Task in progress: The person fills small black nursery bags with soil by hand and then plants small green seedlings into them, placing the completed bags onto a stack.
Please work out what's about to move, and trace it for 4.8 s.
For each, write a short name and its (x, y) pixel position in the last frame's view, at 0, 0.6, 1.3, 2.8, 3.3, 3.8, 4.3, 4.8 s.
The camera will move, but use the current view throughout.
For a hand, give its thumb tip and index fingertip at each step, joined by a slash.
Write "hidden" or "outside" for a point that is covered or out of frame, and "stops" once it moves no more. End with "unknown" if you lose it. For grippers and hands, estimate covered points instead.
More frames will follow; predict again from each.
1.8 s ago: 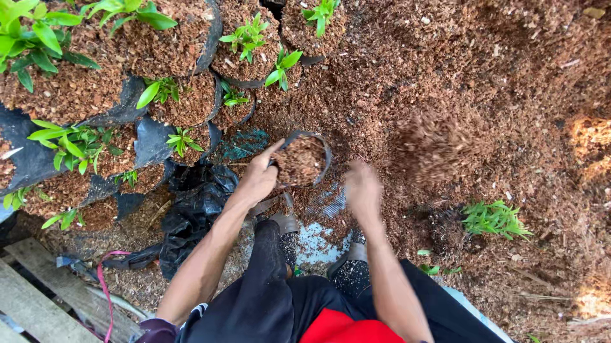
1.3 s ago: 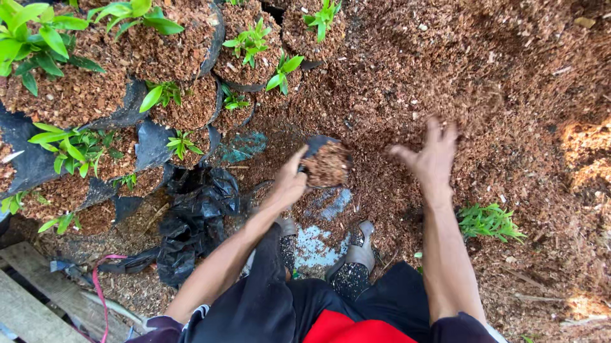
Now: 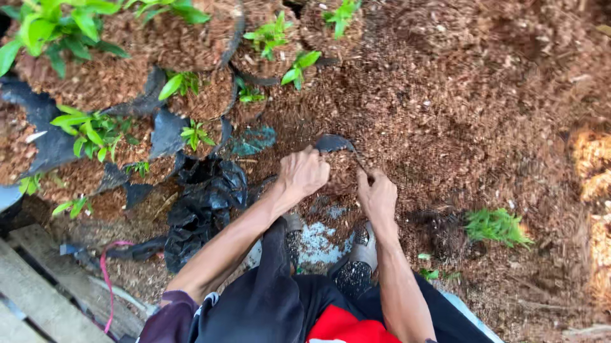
black nursery bag: (340, 162) (344, 165) (345, 163) (379, 190) stops
bunch of green seedlings: (494, 227) (494, 227) (494, 227) (485, 243) (451, 233) (448, 230) (439, 227) (444, 227)
left hand: (317, 168)/(312, 168) (342, 176)/(320, 138) (347, 162)/(333, 139) (447, 256)/(444, 237) (433, 242)/(422, 232) (429, 239)/(423, 228) (425, 241)/(421, 229) (432, 244)/(423, 225)
right hand: (364, 175)/(367, 177) (382, 151)/(392, 126) (362, 167)/(369, 155) (448, 254)/(453, 246) (433, 247)/(434, 242) (437, 252)/(439, 252) (428, 250)/(431, 247) (464, 281)/(463, 277)

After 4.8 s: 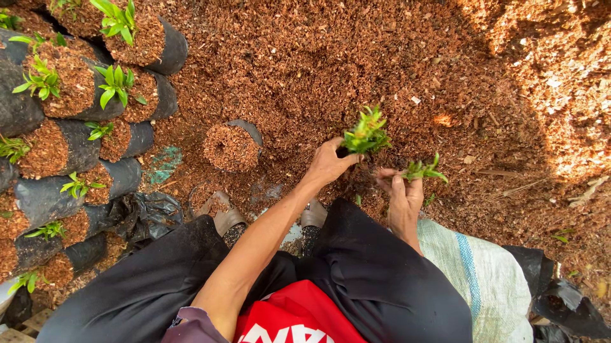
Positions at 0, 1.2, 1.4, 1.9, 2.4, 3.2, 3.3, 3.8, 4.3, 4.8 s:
small green seedling: (422, 171) (337, 127) (352, 127) (344, 124) (340, 123) (337, 123) (337, 124) (243, 44) (167, 122) (206, 133)
bunch of green seedlings: (366, 134) (382, 118) (380, 116) (380, 107) stops
left hand: (360, 157)/(350, 144) (350, 139)/(346, 134) (351, 141)/(348, 141) (346, 141)/(344, 138) (336, 140)/(335, 130) (333, 144)/(334, 132) (337, 146)/(333, 133) (248, 67)/(248, 60) (190, 133)/(189, 127) (221, 138)/(217, 131)
right hand: (399, 176)/(397, 172) (369, 145)/(371, 141) (360, 147)/(366, 141) (347, 152)/(349, 143) (341, 152)/(345, 142) (342, 149)/(344, 144) (342, 149)/(344, 145) (328, 115)/(331, 79) (251, 173)/(237, 136) (261, 138)/(258, 141)

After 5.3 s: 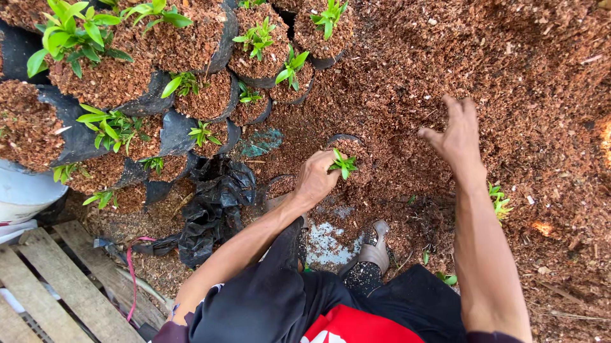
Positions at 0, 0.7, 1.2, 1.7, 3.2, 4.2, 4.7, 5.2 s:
black nursery bag: (346, 158) (345, 154) (345, 157) (347, 163) (356, 166) (353, 175) (350, 169) (350, 170)
small green seedling: (343, 165) (352, 176) (352, 175) (352, 170) (353, 176) (350, 191) stops
left hand: (342, 169)/(346, 163) (343, 172)/(348, 165) (341, 169)/(346, 167) (338, 166)/(343, 136) (357, 151)/(357, 140) (349, 163)/(358, 158) (343, 165)/(348, 141) (341, 160)/(357, 139)
right hand: (415, 132)/(443, 95) (371, 161)/(372, 140) (371, 163)/(358, 153) (366, 166)/(381, 154) (373, 167)/(380, 159) (364, 175)/(369, 167) (363, 171)/(366, 154) (362, 173)/(363, 160)

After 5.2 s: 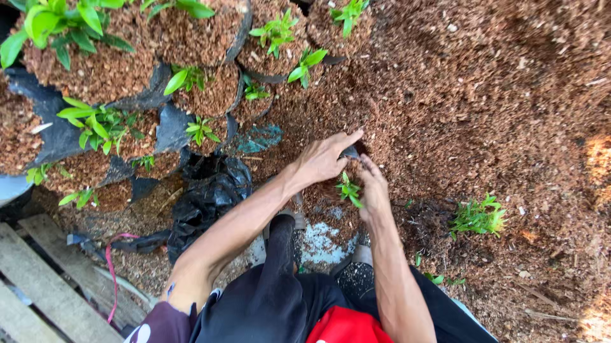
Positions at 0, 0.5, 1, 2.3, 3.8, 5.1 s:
small green seedling: (348, 190) (347, 186) (346, 186) (345, 174) (351, 163) (346, 168)
left hand: (338, 158)/(356, 137) (335, 159)/(353, 133) (334, 161)/(350, 134) (335, 171)/(339, 165) (341, 170)/(346, 153) (335, 177)/(341, 136)
right hand: (359, 173)/(361, 159) (356, 168)/(355, 159) (359, 166)/(361, 153) (349, 172)/(352, 165) (356, 183)/(357, 178) (359, 183)/(356, 175)

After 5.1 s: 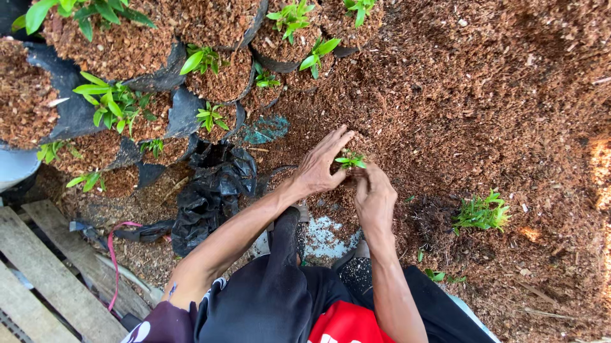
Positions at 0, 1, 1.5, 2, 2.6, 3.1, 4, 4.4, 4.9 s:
black nursery bag: (351, 159) (351, 156) (433, 41) outside outside outside hidden hidden hidden
black nursery bag: hidden hidden hidden hidden hidden hidden hidden (201, 164) (256, 179)
small green seedling: (350, 162) (357, 162) (485, 54) outside outside outside hidden hidden hidden
left hand: (339, 169)/(348, 130) (342, 145)/(323, 133) (349, 46)/(359, 36) outside outside (320, 142)/(305, 111) (197, 193)/(172, 181) (204, 165)/(194, 171) (246, 199)/(242, 191)
right hand: (363, 177)/(361, 168) (370, 155)/(368, 152) (478, 18)/outside outside outside (328, 107)/(331, 82) (361, 159)/(361, 157) (290, 186)/(289, 183) (274, 191)/(277, 165)

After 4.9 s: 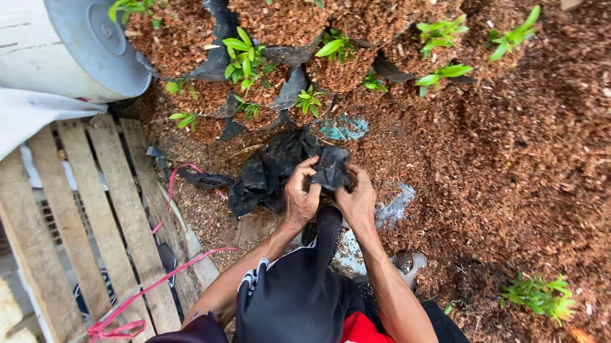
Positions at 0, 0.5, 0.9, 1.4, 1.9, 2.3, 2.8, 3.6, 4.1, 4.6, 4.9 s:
black nursery bag: (329, 168) (385, 176) (399, 161) (416, 167) (422, 176) (412, 175) (420, 168) (421, 168) (419, 167) stops
left hand: (315, 183)/(313, 174) (374, 170)/(383, 151) (381, 154)/(382, 136) (396, 168)/(401, 148) (400, 162)/(407, 151) (388, 167)/(391, 155) (388, 154)/(387, 145) (413, 144)/(416, 138) (414, 143)/(416, 136) (399, 148)/(404, 130) (397, 148)/(413, 130)
right hand: (341, 185)/(352, 162) (394, 181)/(399, 172) (515, 203)/(537, 205) (472, 204)/(490, 193) (416, 166)/(413, 163) (435, 182)/(443, 187) (454, 182)/(454, 183) (464, 169)/(517, 126) (439, 179)/(447, 164) (427, 189)/(416, 190) (435, 213)/(441, 204)

